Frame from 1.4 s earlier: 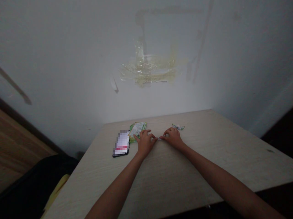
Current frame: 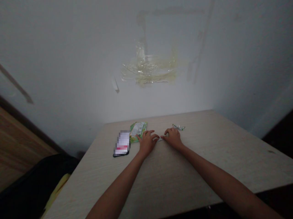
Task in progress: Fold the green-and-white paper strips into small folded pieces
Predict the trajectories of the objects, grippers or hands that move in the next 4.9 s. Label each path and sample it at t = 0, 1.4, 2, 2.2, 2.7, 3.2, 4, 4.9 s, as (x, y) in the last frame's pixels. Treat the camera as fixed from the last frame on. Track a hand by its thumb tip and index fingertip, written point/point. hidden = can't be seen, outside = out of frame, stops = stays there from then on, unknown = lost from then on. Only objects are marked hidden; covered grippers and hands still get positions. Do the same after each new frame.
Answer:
right hand: (162, 136)/(165, 134) (164, 137)/(162, 137) (163, 139)/(161, 138) (163, 139)/(161, 138) (162, 138)/(162, 138) (162, 136)/(161, 135) (162, 139)/(161, 141) (163, 143)/(161, 145)

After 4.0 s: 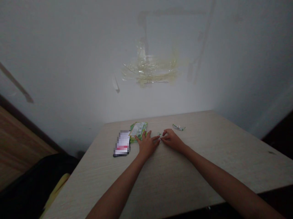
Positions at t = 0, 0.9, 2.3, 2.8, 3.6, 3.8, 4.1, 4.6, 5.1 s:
right hand: (162, 139)/(161, 141) (163, 143)/(161, 145) (163, 143)/(163, 146) (165, 137)/(163, 137) (165, 139)/(163, 138) (165, 139)/(163, 138) (163, 138)/(162, 137) (163, 136)/(161, 135) (164, 137)/(162, 137)

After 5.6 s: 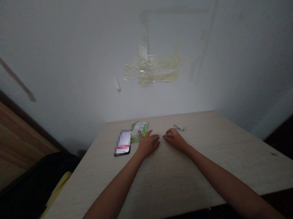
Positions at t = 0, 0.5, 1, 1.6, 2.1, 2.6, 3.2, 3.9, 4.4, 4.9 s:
right hand: (165, 137)/(163, 137) (163, 141)/(161, 141) (163, 143)/(160, 143) (162, 147)/(160, 147) (162, 142)/(161, 142) (162, 146)/(160, 145) (164, 140)/(161, 138) (164, 140)/(160, 137) (166, 139)/(161, 131) (164, 139)/(161, 137)

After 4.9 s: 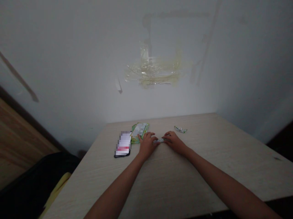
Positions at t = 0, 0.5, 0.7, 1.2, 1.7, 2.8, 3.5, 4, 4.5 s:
right hand: (164, 141)/(161, 138) (166, 137)/(165, 133) (163, 141)/(163, 140) (163, 139)/(164, 138) (163, 139)/(166, 140) (163, 141)/(162, 142) stops

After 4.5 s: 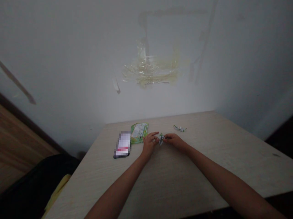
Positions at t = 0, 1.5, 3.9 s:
green-and-white folded paper piece: (180, 128) (175, 129) (162, 138)
left hand: (159, 139)/(160, 141) (158, 137)/(159, 139) (154, 135)/(154, 137)
right hand: (163, 140)/(163, 142) (175, 133)/(172, 129) (162, 143)/(161, 138)

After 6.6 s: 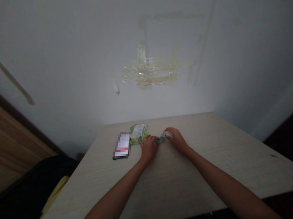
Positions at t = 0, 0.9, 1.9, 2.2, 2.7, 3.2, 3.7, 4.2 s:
green-and-white folded paper piece: (163, 136) (161, 137) (162, 138) (162, 139) (161, 141) stops
right hand: (166, 137)/(165, 132) (167, 138)/(164, 133) (166, 139)/(163, 134) (166, 141)/(163, 135) (164, 141)/(163, 139) stops

